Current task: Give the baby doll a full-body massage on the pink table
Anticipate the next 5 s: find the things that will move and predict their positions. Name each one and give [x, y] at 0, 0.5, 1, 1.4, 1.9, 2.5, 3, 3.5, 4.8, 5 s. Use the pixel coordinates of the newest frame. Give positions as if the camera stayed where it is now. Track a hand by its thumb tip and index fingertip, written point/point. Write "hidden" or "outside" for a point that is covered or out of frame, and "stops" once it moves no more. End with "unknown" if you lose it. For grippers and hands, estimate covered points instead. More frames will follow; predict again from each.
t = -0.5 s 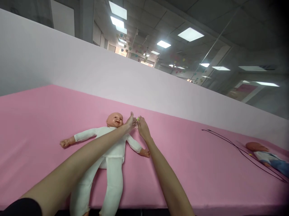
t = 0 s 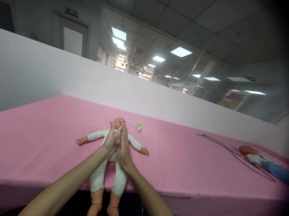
left hand: [115, 124]/[129, 125] [114, 130]/[124, 128] [121, 115]/[120, 116] [120, 118]/[118, 122] [117, 118]/[113, 123] [118, 118]/[114, 124] [120, 124]/[117, 124] [118, 128]/[118, 124] [99, 138]/[98, 131] [92, 140]/[92, 136]
right hand: [117, 137]/[124, 124] [96, 157]/[108, 130] [129, 120]/[127, 122] [122, 119]/[121, 120] [124, 119]/[122, 122] [124, 118]/[123, 123] [120, 124]/[121, 120] [120, 129]/[121, 120] [135, 143]/[136, 146] [140, 148]/[143, 150]

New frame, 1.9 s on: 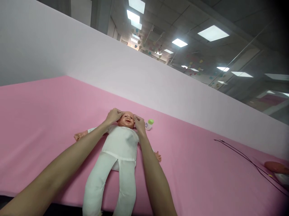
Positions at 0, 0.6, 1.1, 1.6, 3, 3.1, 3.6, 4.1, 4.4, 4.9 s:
left hand: [125, 113]/[120, 119] [126, 112]/[121, 120] [129, 122]/[124, 121] [126, 126]/[125, 119] [101, 135]/[101, 125] [92, 138]/[94, 131] [94, 123]/[88, 124] [111, 135]/[112, 133] [92, 123]/[87, 124] [113, 145]/[115, 147]
right hand: [133, 114]/[131, 118] [134, 114]/[132, 119] [129, 121]/[130, 115] [129, 128]/[130, 115] [145, 147]/[145, 150] [150, 153]/[153, 156] [158, 146]/[157, 145] [137, 147]/[136, 142] [160, 142]/[159, 146] [130, 155]/[126, 151]

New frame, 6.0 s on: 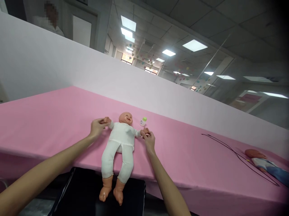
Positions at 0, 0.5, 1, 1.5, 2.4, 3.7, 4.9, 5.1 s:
left hand: [110, 123]/[108, 122] [117, 135]/[121, 136] [105, 121]/[102, 122] [113, 127]/[114, 126] unknown
right hand: [142, 132]/[143, 133] [130, 139]/[128, 137] [147, 132]/[148, 135] [139, 133]/[140, 133] [138, 134]/[138, 133] [151, 136]/[152, 136] [128, 123]/[134, 114] [132, 118]/[134, 113]

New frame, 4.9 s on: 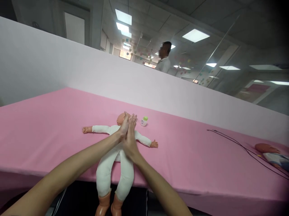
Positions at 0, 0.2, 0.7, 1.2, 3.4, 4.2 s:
left hand: [129, 114]/[138, 114] [126, 115]/[139, 117] [126, 131]/[131, 128] [125, 135]/[122, 128] [116, 118]/[111, 119] [114, 115]/[111, 119]
right hand: [125, 125]/[132, 115] [129, 120]/[132, 113] [127, 130]/[128, 123] [123, 135]/[125, 128] unknown

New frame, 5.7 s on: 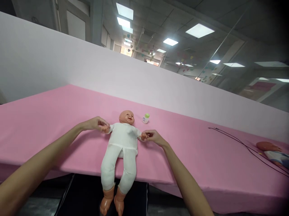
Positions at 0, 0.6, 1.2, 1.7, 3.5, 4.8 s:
left hand: [107, 131]/[110, 129] [116, 114]/[111, 117] [106, 143]/[111, 140] [92, 122]/[90, 126] [121, 115]/[137, 116] [119, 144]/[119, 130]
right hand: [143, 139]/[140, 136] [138, 121]/[138, 123] [140, 150]/[138, 145] [155, 134]/[158, 142] [124, 126]/[128, 113] [127, 144]/[130, 133]

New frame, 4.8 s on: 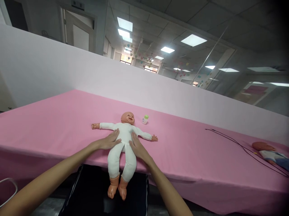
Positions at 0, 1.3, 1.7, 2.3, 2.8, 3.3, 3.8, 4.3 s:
right hand: [129, 140]/[131, 131] [130, 140]/[132, 132] [127, 132]/[128, 126] [129, 141]/[129, 132] [136, 130]/[136, 127] [154, 136]/[155, 142] [155, 130]/[156, 133] [136, 127]/[137, 133]

